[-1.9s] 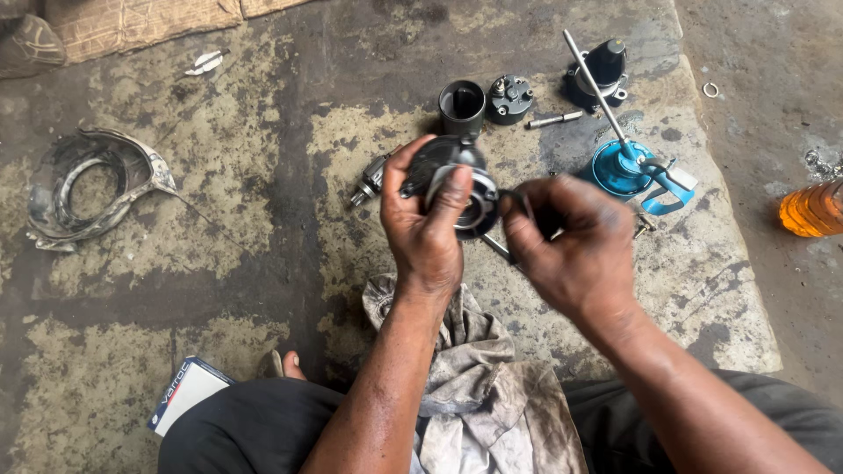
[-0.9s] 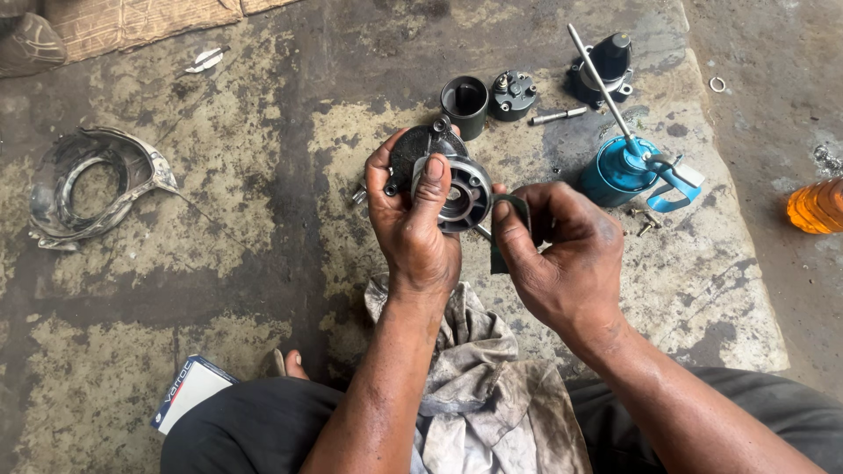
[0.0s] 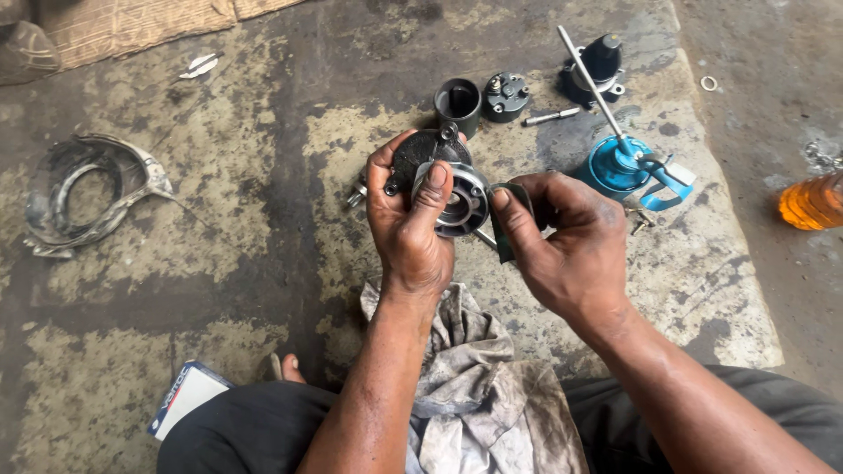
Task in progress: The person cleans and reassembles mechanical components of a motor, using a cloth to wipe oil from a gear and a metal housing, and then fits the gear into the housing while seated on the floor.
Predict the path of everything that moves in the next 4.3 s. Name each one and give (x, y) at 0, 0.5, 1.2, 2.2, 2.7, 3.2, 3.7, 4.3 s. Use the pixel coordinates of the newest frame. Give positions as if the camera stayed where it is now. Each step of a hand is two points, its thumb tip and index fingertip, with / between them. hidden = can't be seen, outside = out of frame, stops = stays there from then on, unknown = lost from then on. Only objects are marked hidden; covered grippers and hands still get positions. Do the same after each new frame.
black and silver motor end housing: (441, 184) (444, 190) (414, 188) hidden hidden (411, 201) (364, 243) (364, 243)
green sandpaper piece: (508, 217) (511, 239) hidden hidden hidden hidden hidden (528, 275)
stained grey cloth rag: (477, 392) (477, 392) (485, 333) (502, 289) (542, 243) (578, 276) (524, 298) (446, 344)
left hand: (437, 168)/(413, 134) (450, 172)/(429, 137) (435, 199)/(411, 149) (478, 207)/(444, 115) (514, 241)/(464, 119) (408, 218)/(397, 168) (508, 279)/(483, 196) (441, 288)/(424, 226)
right hand: (499, 195)/(508, 203) (490, 212)/(513, 223) (502, 255)/(498, 240) (517, 238)/(511, 186) (517, 254)/(491, 215) (627, 193)/(598, 179) (625, 110)/(600, 62) (710, 150)/(704, 75)

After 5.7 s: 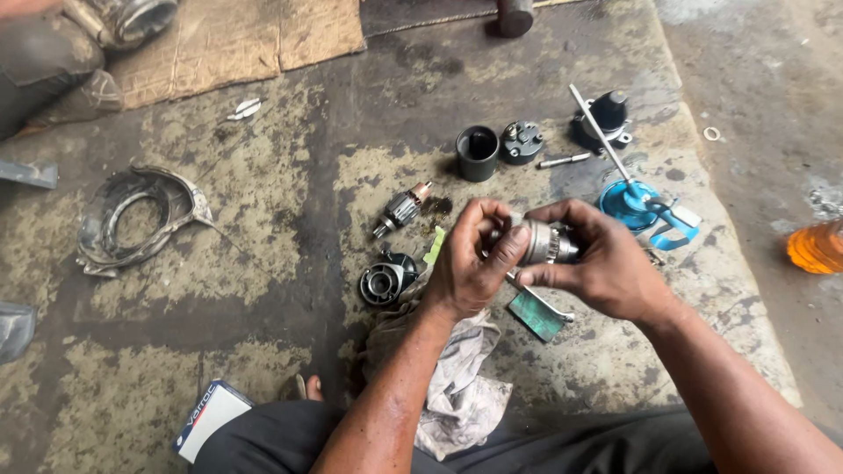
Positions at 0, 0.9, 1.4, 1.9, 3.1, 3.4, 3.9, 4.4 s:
metal starter drive gear: (537, 242) (513, 231) (520, 233) (468, 236) (516, 242) (487, 220) (426, 206) (428, 208)
blue oil can with long spout: (628, 208) (628, 208) (628, 208) (628, 208) (628, 208) (619, 212) (627, 234) (587, 261)
left hand: (523, 234)/(512, 222) (488, 208)/(488, 211) (491, 202)/(498, 215) (437, 196)/(469, 204) (488, 224)/(537, 242) (458, 203)/(502, 214) (398, 204)/(431, 208) (399, 202)/(421, 207)
right hand: (523, 277)/(528, 222) (529, 263)/(528, 197) (499, 276)/(515, 200) (589, 226)/(603, 193) (547, 252)/(547, 169) (643, 244)/(671, 209) (704, 178)/(680, 201) (634, 198)/(618, 220)

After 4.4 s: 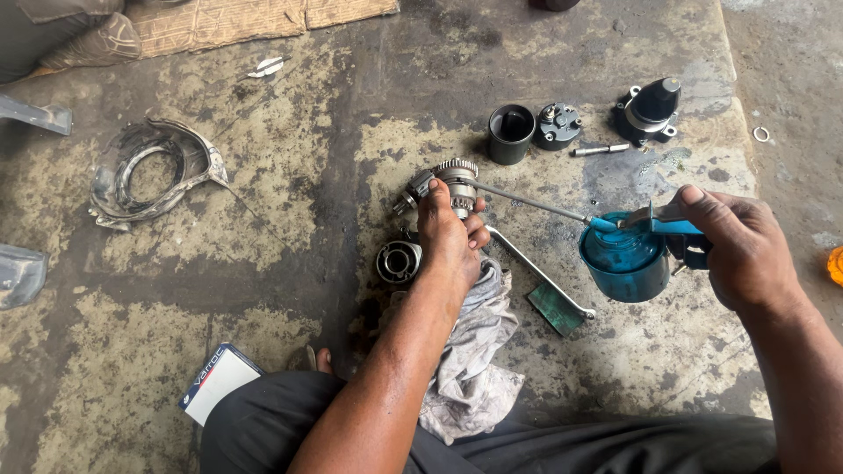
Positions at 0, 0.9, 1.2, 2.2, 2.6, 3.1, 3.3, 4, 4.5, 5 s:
metal starter drive gear: (457, 187) (454, 185) (456, 178) (451, 165) (459, 169) (453, 164) (466, 163) (546, 205) (568, 204) (565, 195)
blue oil can with long spout: (626, 257) (622, 257) (635, 255) (661, 245) (662, 248) (695, 236) (674, 215) (630, 199) stops
left hand: (428, 179)/(450, 185) (425, 179)/(449, 183) (426, 178)/(469, 180) (448, 179)/(474, 143) (455, 177)/(478, 147) (452, 176)/(478, 142) (428, 162)/(478, 142) (560, 214)/(516, 169) (542, 199)/(545, 181) (551, 195)/(544, 181)
right hand: (690, 193)/(666, 214) (686, 199)/(664, 215) (721, 202)/(685, 221) (768, 195)/(722, 226) (761, 188)/(724, 225) (820, 178)/(780, 228) (781, 183)/(747, 193) (558, 245)/(551, 213) (604, 206)/(584, 198) (600, 189)/(552, 211)

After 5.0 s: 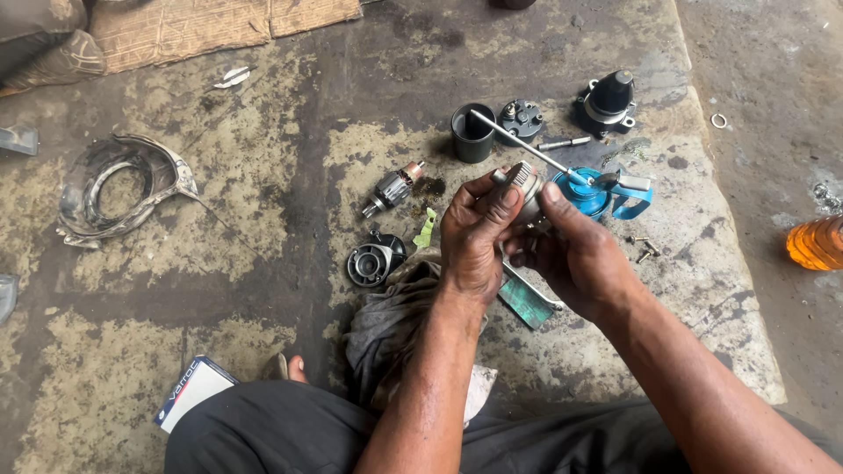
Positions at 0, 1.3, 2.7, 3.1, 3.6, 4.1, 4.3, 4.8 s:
metal starter drive gear: (523, 195) (460, 226) (481, 211) (485, 203) (482, 201) (503, 230) (486, 210) (490, 209)
blue oil can with long spout: (582, 195) (595, 199) (616, 201) stops
left hand: (509, 195)/(505, 182) (491, 259)/(480, 194) (505, 233)/(483, 170) (520, 243)/(503, 173) (510, 218)/(479, 157) (499, 256)/(511, 165) (519, 241)/(495, 159) (512, 228)/(479, 156)
right hand: (553, 188)/(511, 211) (628, 178)/(639, 180) (643, 208)/(656, 159) (557, 272)/(510, 212) (529, 255)/(505, 202) (511, 260)/(504, 235) (499, 231)/(497, 204) (476, 256)/(493, 187)

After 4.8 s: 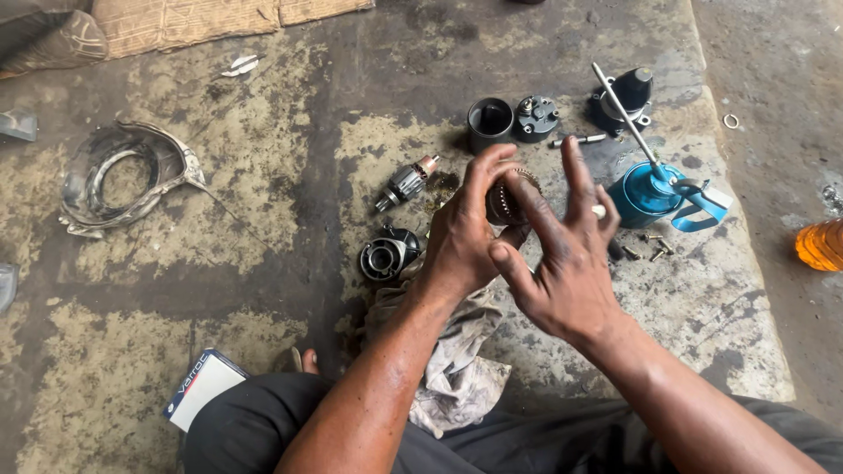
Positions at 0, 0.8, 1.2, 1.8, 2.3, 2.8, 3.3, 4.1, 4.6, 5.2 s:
green sandpaper piece: (538, 296) (536, 292) (544, 228) (535, 255) (532, 261) (533, 256) (527, 269) (535, 244) hidden hidden
metal starter drive gear: (508, 200) (472, 204) (497, 244) (496, 240) (493, 242) (494, 240) (495, 241) (498, 241) (505, 251) (506, 250)
left hand: (530, 219)/(500, 145) (504, 207)/(476, 179) (520, 248)/(502, 220) (513, 237)/(501, 215) (515, 237)/(498, 215) (511, 238)/(499, 219) (507, 231)/(495, 212) (520, 236)/(505, 210) (528, 256)/(512, 225) (525, 255)/(517, 218)
right hand: (500, 250)/(514, 177) (529, 299)/(552, 286) (543, 240)/(546, 247) (518, 231)/(527, 233) (514, 238)/(523, 244) (517, 236)/(527, 245) (510, 241)/(523, 252) (511, 228)/(522, 225) (511, 240)/(516, 229) (500, 230)/(492, 224)

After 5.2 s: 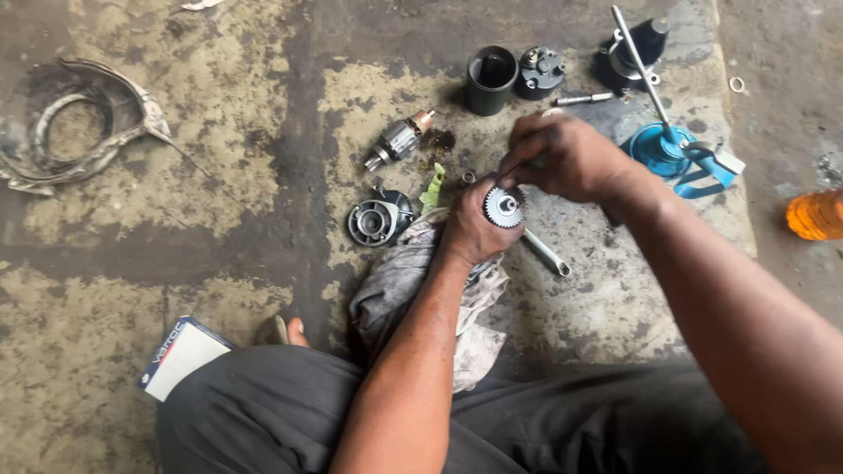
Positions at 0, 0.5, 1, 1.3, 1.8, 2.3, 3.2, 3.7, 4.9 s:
green sandpaper piece: hidden (526, 169) (520, 162) (517, 158) (505, 176) (542, 169) (540, 215) hidden hidden
metal starter drive gear: (503, 207) (506, 207) (505, 218) (500, 205) (506, 208) (494, 183) (514, 165) (526, 172) (524, 166)
left hand: (523, 213)/(517, 174) (524, 214)/(505, 188) (525, 213)/(518, 156) (522, 204)/(506, 170) (526, 210)/(513, 179) (520, 186)/(501, 165) (540, 171)/(509, 128) (545, 165)/(530, 140) (551, 156)/(535, 127)
right hand: (502, 185)/(494, 179) (492, 196)/(484, 192) (490, 200)/(481, 194) (506, 200)/(492, 190) (495, 197)/(484, 184) (530, 183)/(539, 163) (546, 174)/(553, 185) (552, 153)/(568, 168) (551, 160)/(568, 184)

